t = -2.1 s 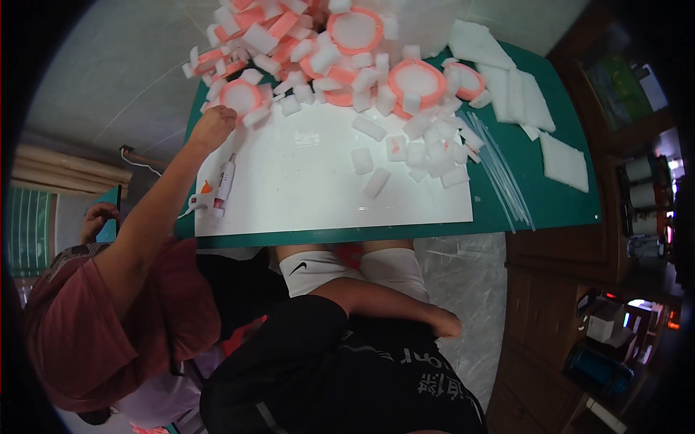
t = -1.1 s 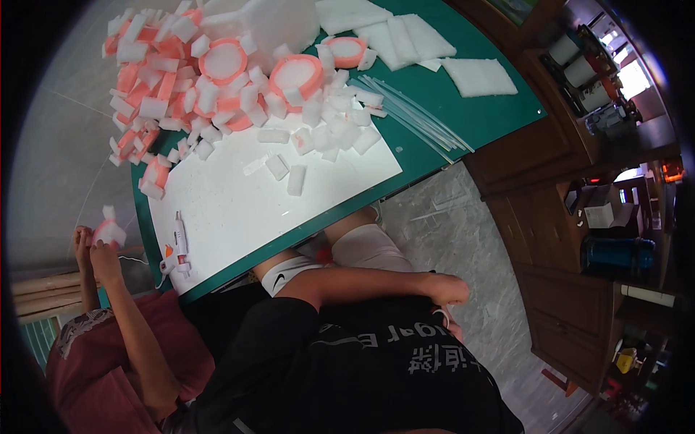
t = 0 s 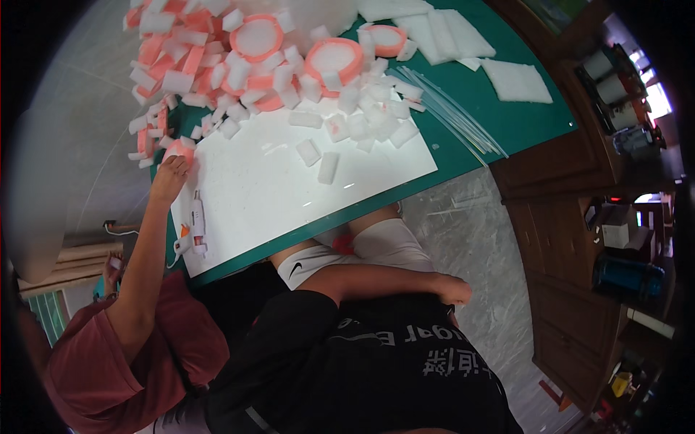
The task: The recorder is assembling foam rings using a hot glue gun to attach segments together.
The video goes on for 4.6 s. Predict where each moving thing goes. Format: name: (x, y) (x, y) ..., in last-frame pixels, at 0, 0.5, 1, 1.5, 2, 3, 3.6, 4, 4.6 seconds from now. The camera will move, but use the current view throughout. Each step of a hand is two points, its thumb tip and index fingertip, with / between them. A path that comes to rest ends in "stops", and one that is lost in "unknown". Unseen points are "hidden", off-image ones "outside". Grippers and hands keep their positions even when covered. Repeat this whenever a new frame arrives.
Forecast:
left hand: (450, 303)/(451, 301) (456, 300)/(458, 300) (457, 300)/(460, 297) (446, 298)/(450, 298) (450, 283)/(452, 285) (450, 281)/(452, 281) (451, 282)/(453, 282) (451, 284)/(453, 284) (447, 296)/(453, 295)
right hand: (449, 311)/(449, 300) (457, 303)/(461, 292) (455, 303)/(461, 291) (435, 314)/(443, 305) (437, 308)/(445, 300) (453, 304)/(451, 301) (449, 305)/(452, 305) (456, 309)/(456, 305) (436, 350)/(434, 347)

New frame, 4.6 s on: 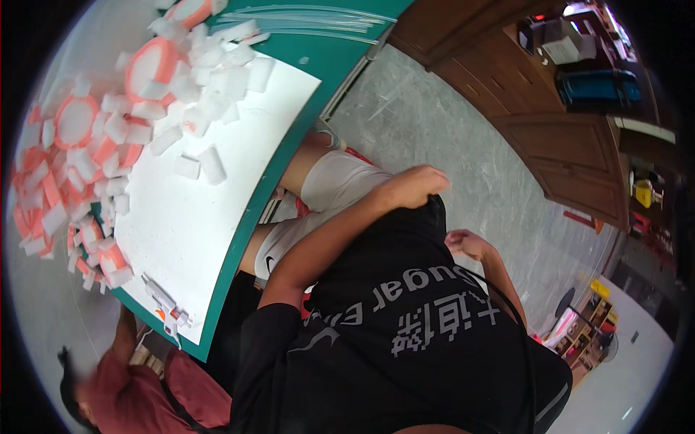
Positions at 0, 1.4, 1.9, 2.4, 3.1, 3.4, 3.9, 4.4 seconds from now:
small white foam block: (212, 165) (212, 165) (212, 165) (216, 165) (217, 162) (222, 168) (214, 172) (191, 179)
left hand: (427, 194)/(432, 190) (449, 173)/(449, 166) (210, 261)/(202, 253) (201, 266)/(194, 259) (207, 238)/(200, 233) (207, 248)/(199, 243) (214, 250)/(207, 244) (213, 242)/(206, 238)
right hand: (452, 246)/(447, 245) (479, 152)/(480, 154) (293, 106)/(282, 103) (243, 164)/(216, 153) (243, 165)/(218, 154) (245, 163)/(226, 154) (234, 175)/(212, 169) (241, 151)/(220, 141)

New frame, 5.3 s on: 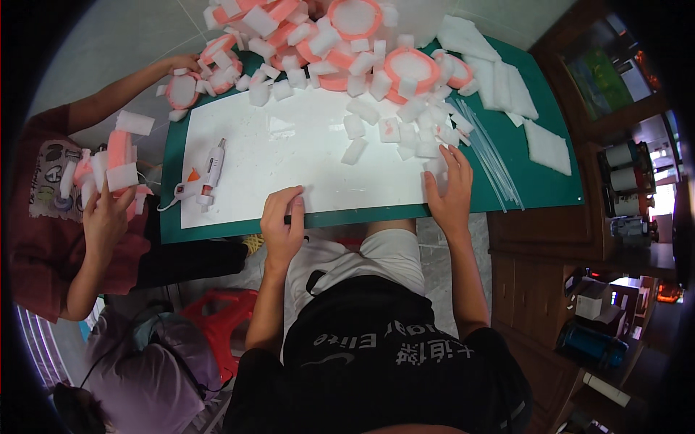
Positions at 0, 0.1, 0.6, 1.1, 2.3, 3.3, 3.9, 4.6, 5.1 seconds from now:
left hand: (297, 200)/(297, 190) (294, 199)/(296, 190) (101, 373)/(92, 367) (102, 354)/(91, 331) (332, 193)/(387, 171) (331, 216)/(344, 205) (312, 199)/(316, 185) (305, 195)/(300, 181) (263, 189)/(235, 169)
right hand: (428, 175)/(441, 149) (428, 174)/(441, 148) (424, 173)/(439, 152) (424, 174)/(436, 154) (378, 219)/(378, 204) (477, 170)/(475, 152) (426, 175)/(438, 146) (423, 175)/(433, 147) (438, 169)/(459, 148)

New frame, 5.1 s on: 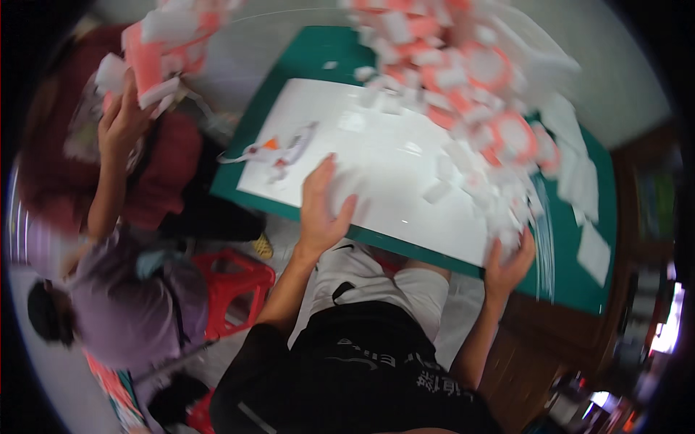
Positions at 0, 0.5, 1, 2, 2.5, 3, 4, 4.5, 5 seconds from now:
left hand: (339, 191)/(321, 161) (263, 167)/(276, 140) (265, 162)/(276, 145) (291, 172)/(275, 154) (293, 178)/(279, 158) (288, 176)/(277, 160) (292, 180)/(286, 160) (278, 184)/(273, 164) (259, 280)/(260, 275)
right hand: (500, 239)/(525, 228) (498, 239)/(518, 226) (495, 240)/(514, 225) (493, 235)/(508, 218) (493, 240)/(507, 231) (494, 233)/(509, 213) (499, 229)/(512, 217) (501, 229)/(510, 211) (512, 236)/(525, 227)

